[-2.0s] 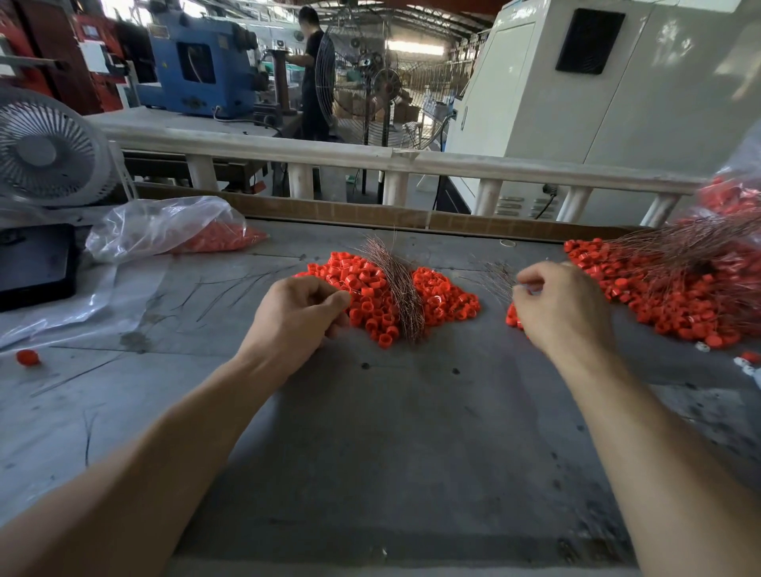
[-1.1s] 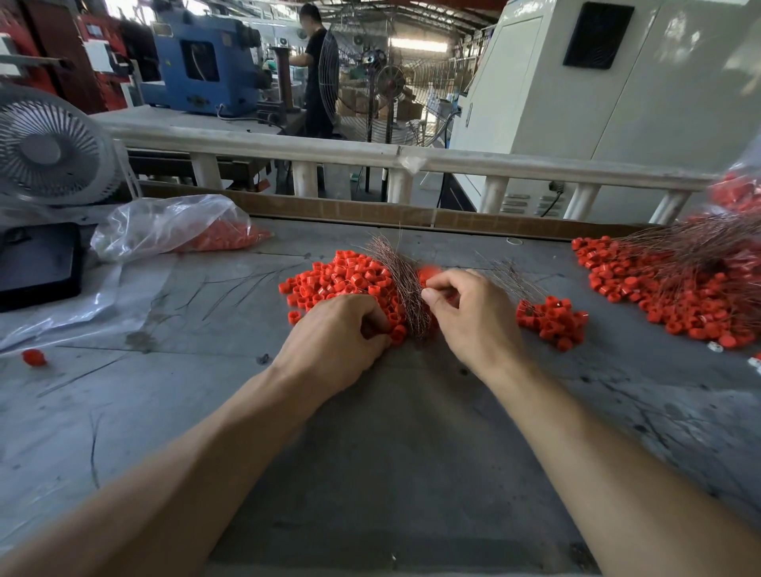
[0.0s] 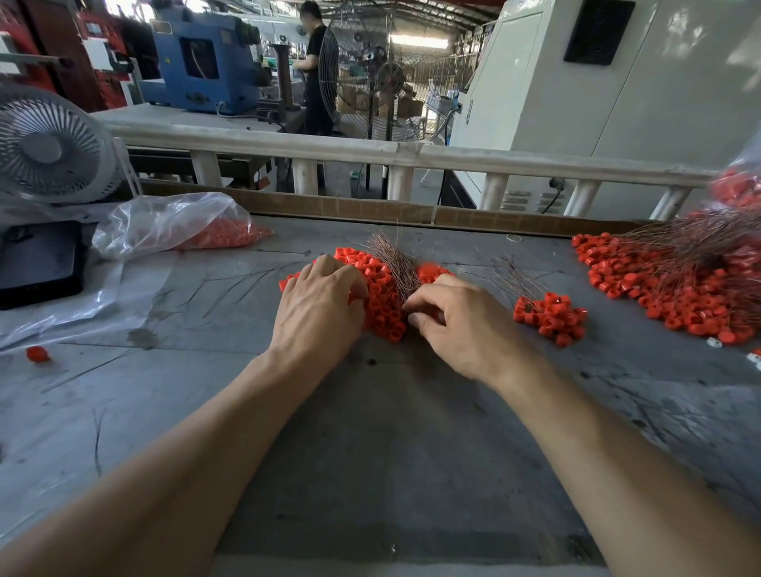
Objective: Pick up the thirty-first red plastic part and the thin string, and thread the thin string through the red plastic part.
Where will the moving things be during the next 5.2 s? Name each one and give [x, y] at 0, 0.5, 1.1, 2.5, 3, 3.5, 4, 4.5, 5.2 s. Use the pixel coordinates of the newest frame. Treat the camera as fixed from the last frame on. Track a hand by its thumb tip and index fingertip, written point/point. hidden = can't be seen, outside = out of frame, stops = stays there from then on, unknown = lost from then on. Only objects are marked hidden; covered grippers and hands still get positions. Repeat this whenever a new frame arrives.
red plastic cap: hidden hidden hidden hidden [353, 312] [391, 275] stops
thin copper-colored string: hidden hidden hidden [465, 269] [421, 278] [407, 277] [406, 278] stops
left hand: [358, 301]/[364, 291] [363, 298]/[363, 291] [352, 274]/[356, 272] [359, 307]/[355, 307] [372, 312]/[366, 301] [390, 293]/[392, 269] [389, 292]/[395, 269] [389, 291]/[394, 275] [389, 293]/[391, 274]
right hand: [408, 313]/[402, 307] [407, 314]/[401, 307] [409, 312]/[403, 307] [469, 271]/[465, 266] [432, 278]/[426, 284] [413, 274]/[414, 282] [411, 279]/[410, 287] [411, 279]/[409, 284] [410, 282]/[408, 295]

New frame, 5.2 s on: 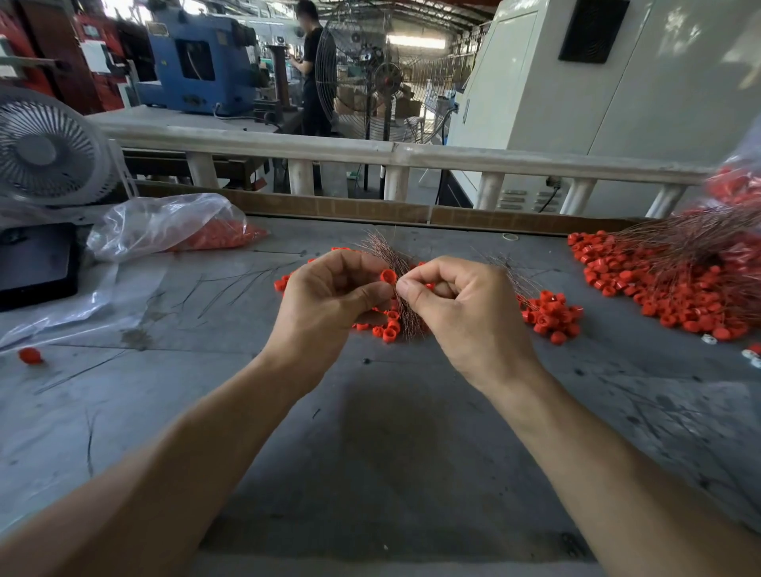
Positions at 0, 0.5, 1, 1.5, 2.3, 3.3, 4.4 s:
thin copper-colored string: [397, 283] [404, 282] [404, 281] [407, 282] [398, 305] [399, 296] [396, 297]
small red plastic insert: hidden hidden hidden hidden hidden [443, 305] [402, 279]
left hand: [383, 292]/[384, 273] [381, 282]/[387, 271] [382, 291]/[390, 271] [381, 291]/[395, 273] [377, 275]/[386, 268] [381, 286]/[383, 279] [384, 289]/[387, 282]
right hand: [403, 281]/[401, 294] [407, 282]/[405, 294] [408, 283]/[405, 289] [411, 283]/[409, 292] [399, 312]/[388, 305] [443, 308]/[442, 302] [405, 286]/[403, 276]

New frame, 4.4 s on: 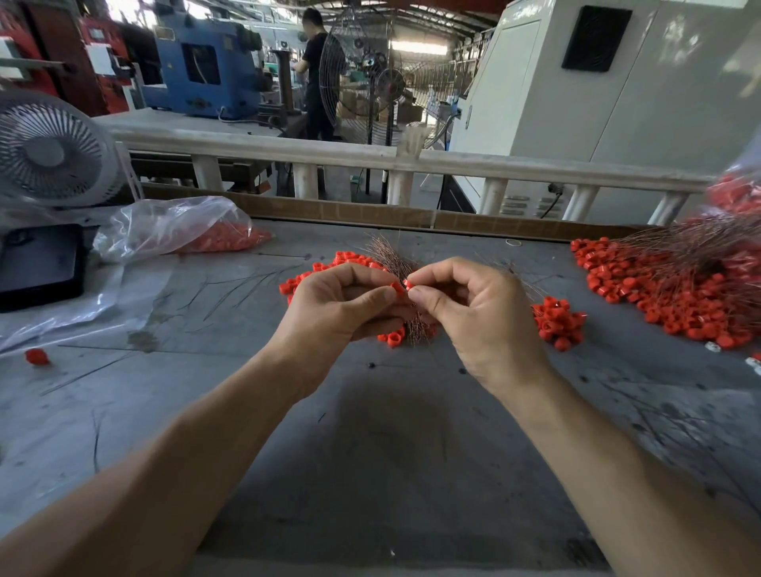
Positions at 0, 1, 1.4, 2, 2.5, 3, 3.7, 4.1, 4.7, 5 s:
red plastic cap: [396, 289] [399, 292] [401, 290] [406, 289] [398, 294] [400, 292] [396, 302] [438, 283] hidden hidden
thin copper-colored string: [402, 302] [400, 304] [401, 303] [400, 300] [392, 297] [392, 295] [384, 294] [421, 280] hidden hidden
small red plastic insert: [408, 284] [400, 290] [401, 287] [406, 288] [398, 292] [400, 292] [396, 302] [438, 283] hidden hidden
left hand: [391, 294]/[393, 287] [390, 303]/[393, 292] [391, 292]/[395, 291] [387, 295]/[400, 295] [387, 297]/[392, 299] [384, 289]/[395, 296] [374, 284]/[375, 289] [358, 282]/[365, 291] [355, 305]/[359, 305] [363, 310]/[366, 310]
right hand: [410, 291]/[409, 281] [409, 298]/[400, 286] [403, 302]/[398, 284] [408, 289]/[415, 293] [397, 299]/[396, 288] [395, 299]/[391, 284] [394, 308]/[387, 293] [437, 284]/[435, 277] [542, 299]/[539, 283] [444, 304]/[440, 303]

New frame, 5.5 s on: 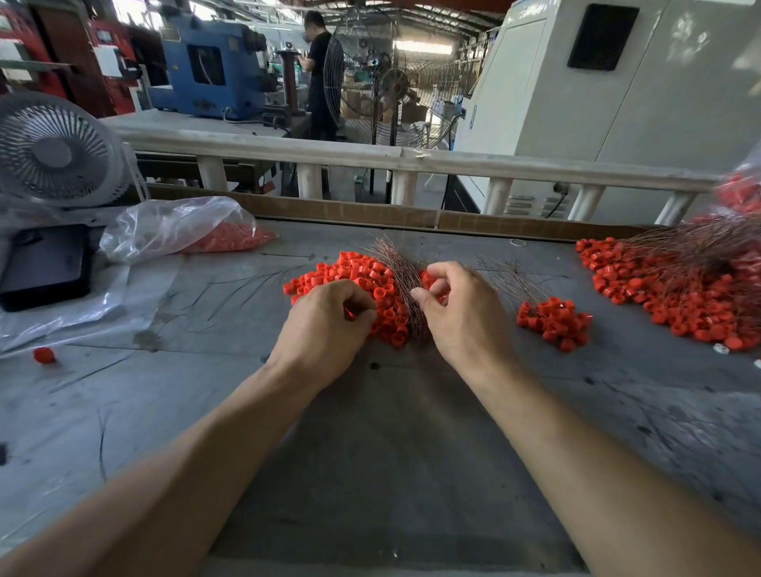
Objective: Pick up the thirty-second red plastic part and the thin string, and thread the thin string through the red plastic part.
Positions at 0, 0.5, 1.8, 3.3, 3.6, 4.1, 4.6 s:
thin copper-colored string: hidden hidden [402, 291] [398, 271] [389, 269] [428, 301] [403, 301]
left hand: [370, 310]/[373, 310] [373, 309]/[376, 309] [384, 281]/[388, 281] [322, 252]/[356, 285] [350, 259]/[377, 295] [411, 299]/[406, 327] [397, 296]/[393, 303]
right hand: [416, 286]/[427, 270] [423, 267]/[419, 272] [417, 295]/[404, 292] [447, 280]/[443, 257] [419, 265]/[408, 261] [478, 258]/[463, 252] [405, 304]/[403, 319]

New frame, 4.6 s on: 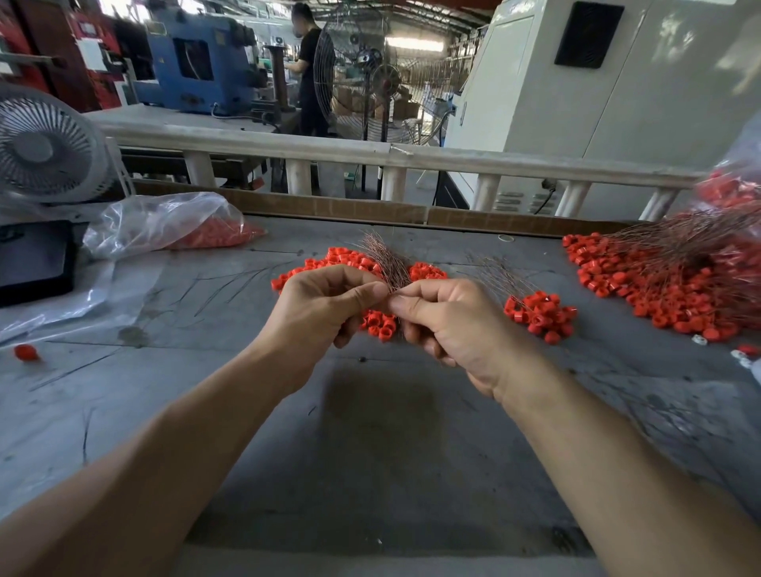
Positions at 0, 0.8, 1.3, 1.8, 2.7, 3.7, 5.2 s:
red plastic cap: hidden hidden hidden [364, 285] [381, 271] [386, 274] [372, 272]
thin copper-colored string: [390, 294] [390, 295] [386, 300] [394, 284] [393, 275] [395, 278] [406, 278]
left hand: [384, 290]/[380, 296] [321, 276]/[320, 282] [352, 319]/[344, 312] [366, 297]/[370, 280] [376, 288]/[387, 263] [374, 281]/[389, 265] [363, 271]/[371, 270]
right hand: [392, 297]/[390, 313] [405, 294]/[396, 305] [396, 298]/[390, 311] [404, 285]/[398, 290] [401, 272]/[396, 280] [395, 277]/[393, 288] [440, 279]/[432, 285]

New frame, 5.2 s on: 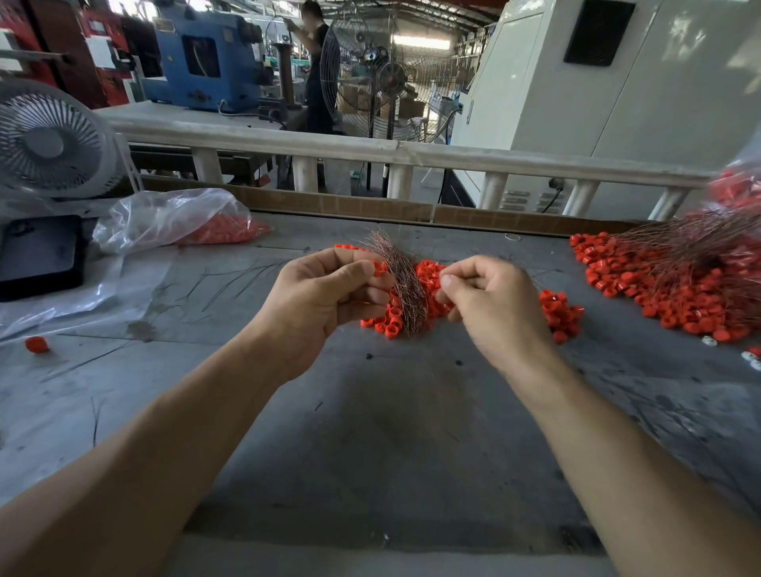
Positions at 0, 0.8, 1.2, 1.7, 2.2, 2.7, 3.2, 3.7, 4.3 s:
red plastic cap: [379, 269] [379, 278] [393, 280] [399, 282] [400, 276] stops
thin copper-colored string: [414, 276] [404, 296] [403, 295] [405, 295] [407, 294] [404, 290] [398, 288] stops
small red plastic insert: hidden [447, 301] [420, 269] [404, 275] stops
left hand: [371, 268]/[379, 267] [372, 275]/[378, 271] [385, 281]/[392, 279] [390, 284]/[399, 281] [396, 285]/[405, 285] [393, 282]/[399, 276] [388, 281]/[393, 274] [388, 278]/[400, 278] [385, 278]/[396, 280]
right hand: [447, 277]/[439, 283] [447, 301]/[449, 308] [426, 275]/[426, 271] [408, 281]/[408, 267] [409, 277]/[405, 269] [408, 282]/[408, 274] [401, 285]/[398, 274] [402, 283]/[403, 273] [400, 273]/[405, 271]

